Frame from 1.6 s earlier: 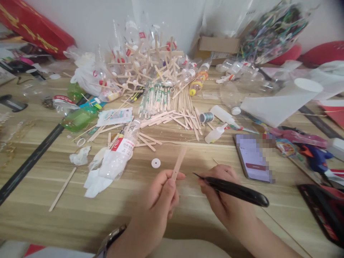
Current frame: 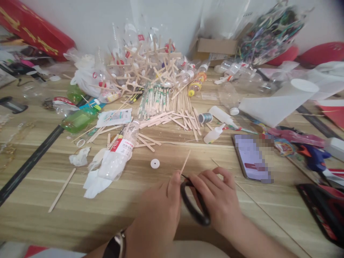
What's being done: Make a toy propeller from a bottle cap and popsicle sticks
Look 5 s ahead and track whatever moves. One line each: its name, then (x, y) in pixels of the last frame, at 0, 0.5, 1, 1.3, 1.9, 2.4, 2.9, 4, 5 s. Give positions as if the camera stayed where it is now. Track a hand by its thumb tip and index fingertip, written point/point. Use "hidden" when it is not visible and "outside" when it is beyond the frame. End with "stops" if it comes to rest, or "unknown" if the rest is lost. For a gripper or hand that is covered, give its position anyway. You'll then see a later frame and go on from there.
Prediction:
flat wooden popsicle stick: (181, 174) (181, 173) (181, 173) (181, 172) (181, 171) (180, 172) (181, 173) (185, 169) (182, 174)
black loop-handled scissors: (196, 196) (200, 184) (201, 182) (200, 187) (200, 194) (202, 179) (201, 193) (214, 190) (204, 189)
left hand: (172, 186)/(180, 173) (173, 185)/(180, 171) (172, 186)/(179, 172) (174, 185)/(180, 170) (175, 185)/(181, 169) (176, 185)/(180, 168) (179, 189)/(182, 172) (188, 167)/(186, 180) (181, 178)/(183, 185)
right hand: (195, 179)/(188, 182) (187, 177)/(190, 192) (189, 176)/(188, 189) (184, 174)/(191, 193) (185, 174)/(191, 194) (188, 174)/(187, 184) (194, 176)/(190, 185) (201, 170)/(193, 172) (203, 176)/(192, 172)

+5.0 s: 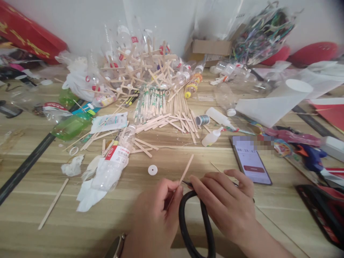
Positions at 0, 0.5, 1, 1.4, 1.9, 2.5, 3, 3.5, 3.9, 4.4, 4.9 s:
black loop-handled scissors: (203, 201) (203, 202) (205, 202) (203, 195) (208, 194) (204, 203) (204, 204) (198, 197) (204, 200) (205, 205) (211, 189)
left hand: (179, 188)/(181, 194) (176, 191)/(182, 190) (177, 194)/(183, 197) (177, 194)/(181, 197) (174, 187)/(179, 180) (178, 188)/(180, 199) (176, 190)/(180, 198) (174, 196)/(179, 195) (178, 198)/(183, 195) (178, 194)/(185, 186) (177, 188)/(178, 199)
right hand: (202, 186)/(190, 181) (198, 185)/(187, 184) (203, 189)/(189, 183) (184, 188)/(191, 210) (196, 181)/(191, 188) (203, 191)/(187, 183) (203, 189)/(187, 183) (193, 189)/(185, 198) (186, 191)/(185, 208) (205, 191)/(190, 182) (194, 184)/(199, 203)

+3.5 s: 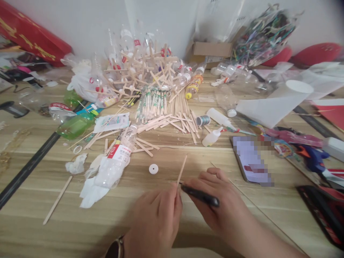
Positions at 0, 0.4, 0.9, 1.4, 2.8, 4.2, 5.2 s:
flat wooden popsicle stick: (178, 183) (181, 185) (183, 183) (178, 183) (180, 186) (181, 187) (184, 192)
black loop-handled scissors: (198, 194) (203, 196) (204, 201) (209, 186) (202, 194) (206, 193) (207, 191)
left hand: (174, 193)/(179, 192) (178, 194)/(182, 191) (178, 191)/(185, 183) (177, 185)/(178, 196) (181, 186)/(180, 197) (182, 187)/(182, 199) (185, 192)/(186, 208)
right hand: (192, 187)/(185, 195) (186, 188)/(185, 204) (204, 188)/(190, 180) (193, 181)/(199, 200) (188, 183)/(195, 197) (186, 185)/(188, 194) (185, 192)/(192, 195)

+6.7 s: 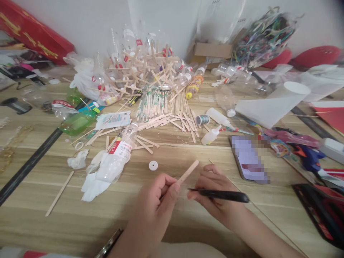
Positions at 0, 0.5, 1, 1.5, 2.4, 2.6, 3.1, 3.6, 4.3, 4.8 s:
flat wooden popsicle stick: (180, 182) (178, 182) (180, 181) (184, 181) (173, 175) (176, 177) (178, 178) (181, 178) (174, 176) (179, 180)
black loop-handled scissors: (216, 194) (200, 201) (200, 199) (206, 189) hidden hidden (193, 196) (199, 190) hidden hidden
left hand: (180, 182)/(181, 195) (177, 185)/(182, 192) (177, 191)/(182, 190) (180, 196)/(186, 186) (174, 172)/(177, 176) (177, 176)/(178, 179) (175, 185)/(179, 181) (178, 188)/(183, 180) (174, 176)/(177, 175) (178, 184)/(182, 192)
right hand: (188, 191)/(198, 199) (192, 184)/(192, 194) (197, 182)/(193, 190) (189, 181)/(196, 198) (197, 179)/(197, 189) (195, 180)/(192, 188) (195, 179)/(189, 187) (185, 179)/(189, 197) (192, 182)/(191, 192) (186, 180)/(197, 200)

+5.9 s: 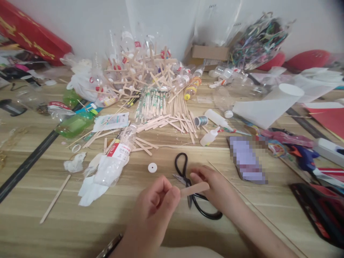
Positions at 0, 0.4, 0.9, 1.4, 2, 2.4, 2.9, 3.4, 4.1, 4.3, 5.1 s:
flat wooden popsicle stick: (182, 193) (172, 181) (174, 182) (176, 184) (176, 190) (176, 190) (178, 193) (178, 192) (180, 190) (184, 194) (176, 188)
long thin bamboo skewer: (255, 209) (257, 213) (258, 221) (262, 201) (244, 223) (244, 224) (243, 225) (251, 229) (250, 236) (248, 249) (251, 234)
left hand: (180, 183)/(168, 206) (178, 179)/(171, 189) (179, 181)/(185, 192) (176, 186)/(175, 202) (171, 185)/(175, 201) (174, 191)/(174, 197) (175, 193)/(174, 203) (177, 192)/(178, 195) (175, 201)/(179, 206) (174, 209)/(186, 208) (174, 204)/(177, 186)
right hand: (192, 172)/(192, 177) (223, 172)/(224, 178) (226, 175)/(222, 174) (227, 175)/(222, 177) (205, 207)/(195, 201) (200, 207)/(191, 202) (200, 205)/(193, 206) (204, 208)/(195, 203) (200, 205)/(191, 206) (195, 201)/(196, 221) (196, 205)/(184, 196)

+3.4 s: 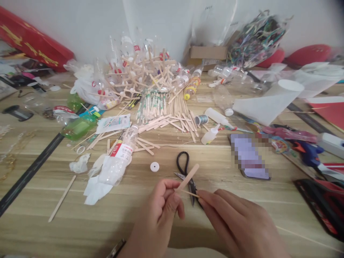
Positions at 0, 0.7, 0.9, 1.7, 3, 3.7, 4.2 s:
flat wooden popsicle stick: (180, 188) (182, 187) (186, 191) (177, 185) (180, 180) (185, 187) (183, 187)
long thin bamboo skewer: (247, 216) (247, 224) (245, 235) (245, 218) (245, 210) (253, 220) (256, 206)
left hand: (179, 188)/(180, 192) (177, 198)/(181, 203) (176, 205)/(188, 204) (175, 200)/(178, 183) (178, 192)/(180, 182) (172, 201)/(180, 187) (179, 197)/(182, 194)
right hand: (205, 203)/(196, 199) (201, 201)/(193, 203) (196, 197)/(198, 217) (197, 200)/(185, 192) (189, 187)/(187, 194) (185, 188)/(187, 201) (201, 194)/(185, 191)

